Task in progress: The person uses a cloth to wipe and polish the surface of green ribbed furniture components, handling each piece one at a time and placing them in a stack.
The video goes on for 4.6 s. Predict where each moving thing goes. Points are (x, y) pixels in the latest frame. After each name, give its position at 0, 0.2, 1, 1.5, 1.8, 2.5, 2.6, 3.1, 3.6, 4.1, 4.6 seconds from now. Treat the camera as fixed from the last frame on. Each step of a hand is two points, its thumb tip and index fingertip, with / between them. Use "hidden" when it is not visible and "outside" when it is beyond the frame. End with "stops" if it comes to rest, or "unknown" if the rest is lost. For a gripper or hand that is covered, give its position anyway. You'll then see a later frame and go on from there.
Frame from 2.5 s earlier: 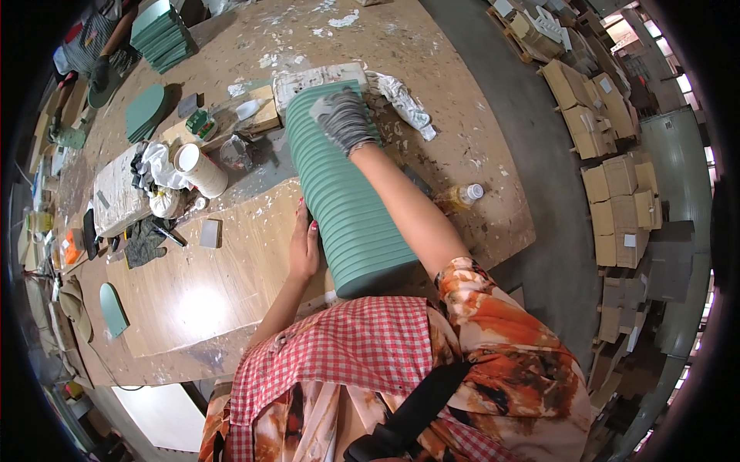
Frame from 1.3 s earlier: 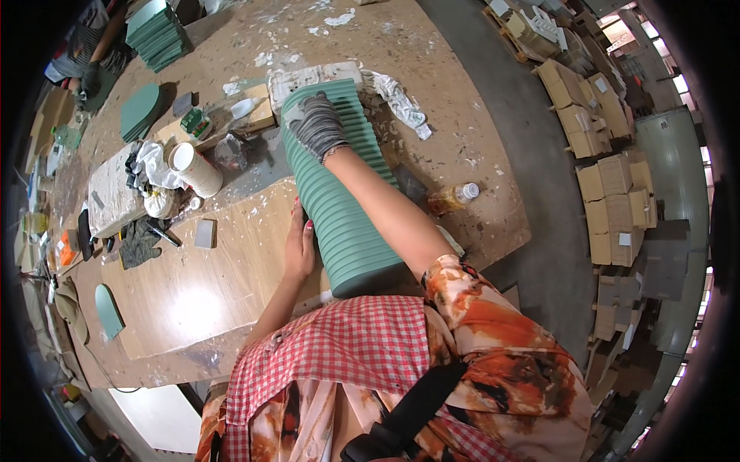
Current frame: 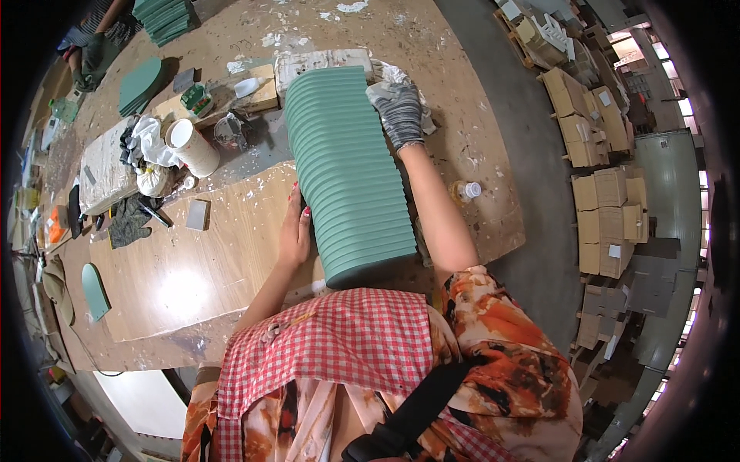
small grey-green wiping cloth: (377, 92) (399, 91) (357, 58) (329, 75) (357, 74) (302, 86) (303, 80) (395, 73) (392, 65) (316, 67) (295, 79)
right hand: (369, 93)/(383, 78) (393, 89)/(398, 81) (346, 54)/(345, 54) (328, 80)/(339, 66) (350, 77)/(366, 69) (302, 90)/(308, 77) (298, 87)/(306, 72) (386, 73)/(402, 69) (381, 65)/(394, 62) (312, 74)/(323, 60) (292, 86)/(297, 68)

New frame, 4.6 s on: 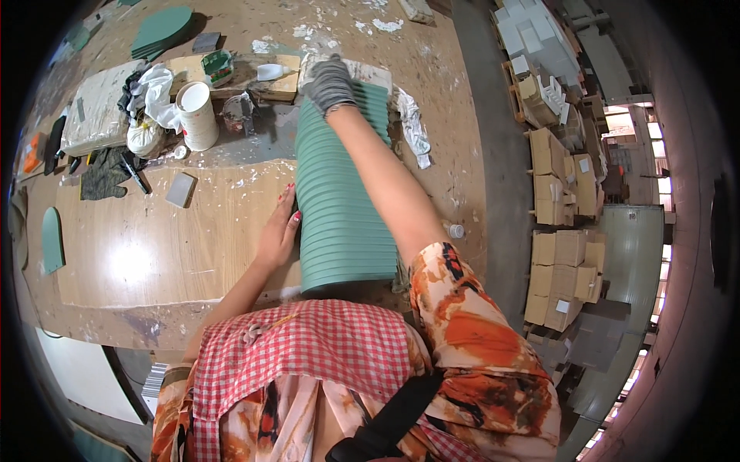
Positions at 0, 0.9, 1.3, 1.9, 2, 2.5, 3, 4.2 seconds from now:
small grey-green wiping cloth: (310, 79) (309, 80) (373, 85) (326, 75) (338, 74) (401, 97) (335, 78) (384, 96)
right hand: (305, 84)/(315, 68) (305, 85)/(315, 74) (363, 85)/(375, 83) (324, 77)/(331, 73) (340, 78)/(344, 77) (395, 93)/(401, 93) (331, 82)/(341, 80) (381, 92)/(384, 93)

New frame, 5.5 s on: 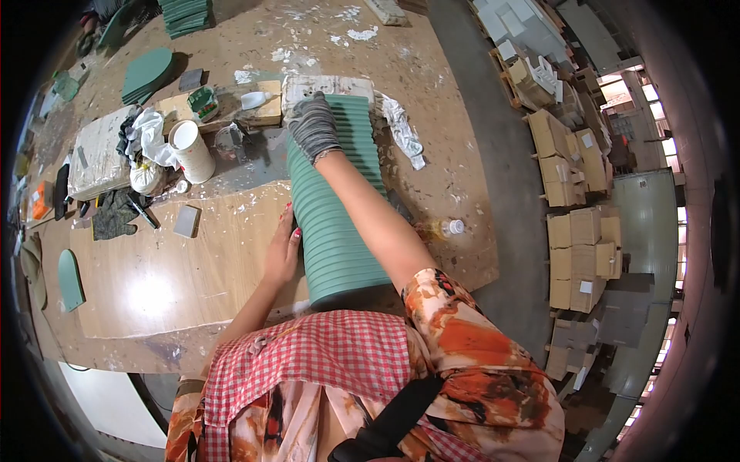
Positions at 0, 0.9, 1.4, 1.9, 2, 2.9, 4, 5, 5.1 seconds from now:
small grey-green wiping cloth: (294, 117) (375, 117) (314, 119) (281, 130) (298, 122) (362, 124) (277, 134) (358, 134) (362, 134)
right hand: (293, 113)/(297, 113) (378, 117)/(377, 109) (307, 119)/(314, 117) (280, 123)/(285, 127) (300, 118)/(308, 116) (358, 120)/(364, 102) (273, 133)/(277, 127) (351, 131)/(353, 127) (362, 127)/(360, 130)

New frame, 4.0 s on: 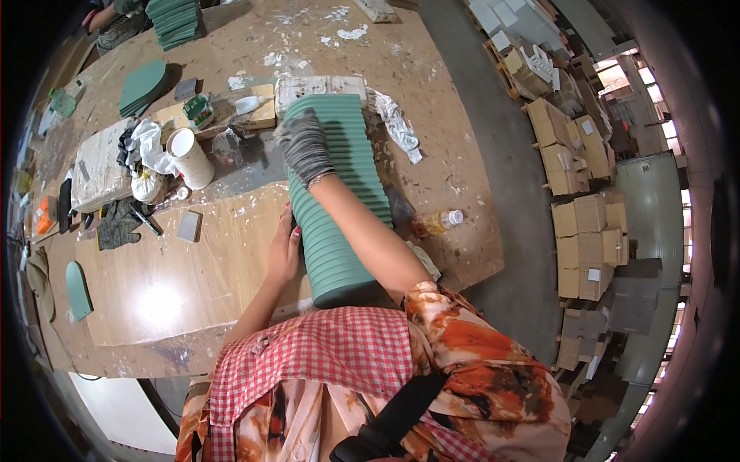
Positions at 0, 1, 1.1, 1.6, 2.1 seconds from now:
small grey-green wiping cloth: (283, 133) (364, 131) (368, 130) (292, 144) (293, 139)
right hand: (279, 131)/(283, 126) (358, 128)/(359, 124) (368, 124)/(366, 127) (296, 144)/(297, 134) (293, 140)/(300, 141)

